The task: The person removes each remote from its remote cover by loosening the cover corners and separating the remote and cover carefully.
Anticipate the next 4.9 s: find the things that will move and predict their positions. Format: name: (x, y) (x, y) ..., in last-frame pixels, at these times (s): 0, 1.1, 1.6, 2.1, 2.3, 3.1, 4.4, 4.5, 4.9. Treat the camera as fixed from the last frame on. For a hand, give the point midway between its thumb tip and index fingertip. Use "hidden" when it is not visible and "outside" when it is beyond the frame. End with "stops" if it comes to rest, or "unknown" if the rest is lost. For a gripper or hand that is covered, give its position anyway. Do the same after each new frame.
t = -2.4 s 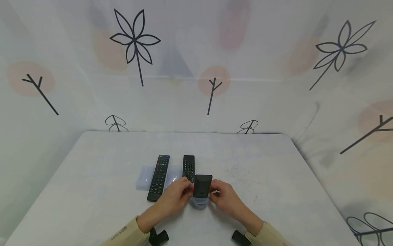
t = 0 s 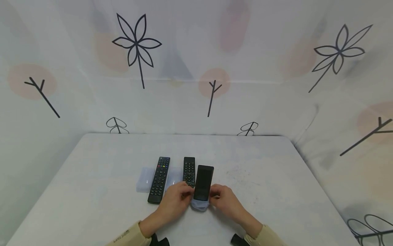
black remote with white sticker: (203, 185) (203, 186) (203, 186) (204, 186) (204, 186) (206, 185) (212, 179) (212, 179) (208, 176)
translucent pale blue remote cover: (200, 205) (200, 205) (200, 206) (200, 206) (200, 206) (201, 204) (191, 184) (190, 183) (186, 175)
left hand: (199, 196) (200, 196) (200, 196) (200, 196) (200, 196) (200, 190) (193, 180) (193, 179) (189, 174)
right hand: (211, 198) (217, 176) (217, 173) (216, 174) (217, 173) (219, 173) (230, 168) stops

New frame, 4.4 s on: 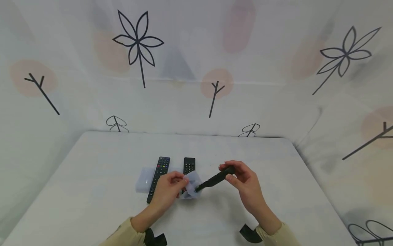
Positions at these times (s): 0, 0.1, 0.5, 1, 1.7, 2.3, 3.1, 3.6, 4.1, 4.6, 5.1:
black remote with white sticker: (212, 181) (212, 181) (208, 178) (207, 176) (206, 177) (203, 177) (205, 175) (206, 175) stops
translucent pale blue remote cover: (191, 185) (190, 184) (186, 176) (186, 173) (185, 173) (184, 171) (182, 170) stops
left hand: (193, 181) (192, 180) (189, 176) (189, 174) (195, 180) (195, 176) (184, 170) (184, 168) (182, 169) (178, 168) (177, 167)
right hand: (231, 170) (232, 170) (233, 169) (232, 175) (228, 179) (224, 180) (229, 177) stops

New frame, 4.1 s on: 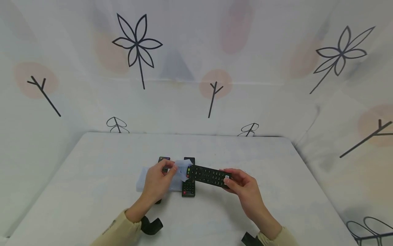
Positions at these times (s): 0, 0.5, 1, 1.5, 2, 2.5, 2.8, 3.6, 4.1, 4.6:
left hand: (182, 168) (178, 167) (177, 166) (175, 164) (176, 163) (182, 167) (180, 167) (174, 165) stops

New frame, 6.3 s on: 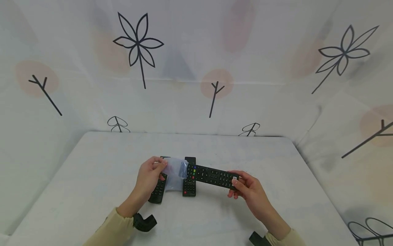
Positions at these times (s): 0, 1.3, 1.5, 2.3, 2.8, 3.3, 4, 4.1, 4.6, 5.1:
black remote with white sticker: (211, 176) (212, 177) (212, 177) (213, 178) (213, 178) (215, 177) (225, 172) (225, 172) (229, 171) (231, 170)
translucent pale blue remote cover: (175, 167) (175, 169) (175, 170) (176, 169) (176, 169) (175, 168) (173, 165) (175, 166) (186, 169) (198, 176)
left hand: (171, 164) (171, 165) (171, 166) (171, 165) (172, 165) (169, 164) (169, 162) (171, 163) (184, 166) (197, 171)
right hand: (235, 177) (237, 178) (237, 179) (238, 179) (239, 179) (240, 178) (250, 175) (251, 174) (254, 173) (257, 172)

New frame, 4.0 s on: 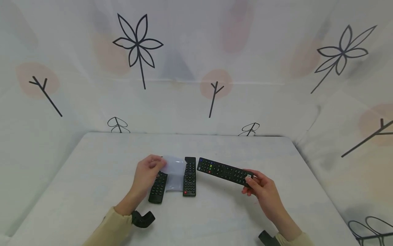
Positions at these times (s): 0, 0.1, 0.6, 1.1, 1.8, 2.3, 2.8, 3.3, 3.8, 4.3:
black remote with white sticker: (225, 172) (225, 171) (229, 171) (231, 170) (234, 171) (232, 171) (227, 176) (224, 176) (219, 176) (218, 174)
translucent pale blue remote cover: (173, 165) (175, 166) (186, 169) (198, 176) (203, 180) stops
left hand: (169, 162) (171, 163) (184, 166) (197, 171) (205, 171) stops
right hand: (250, 174) (251, 174) (254, 173) (256, 172) (256, 173) (254, 177) (247, 185) (243, 187) (239, 189) (237, 188)

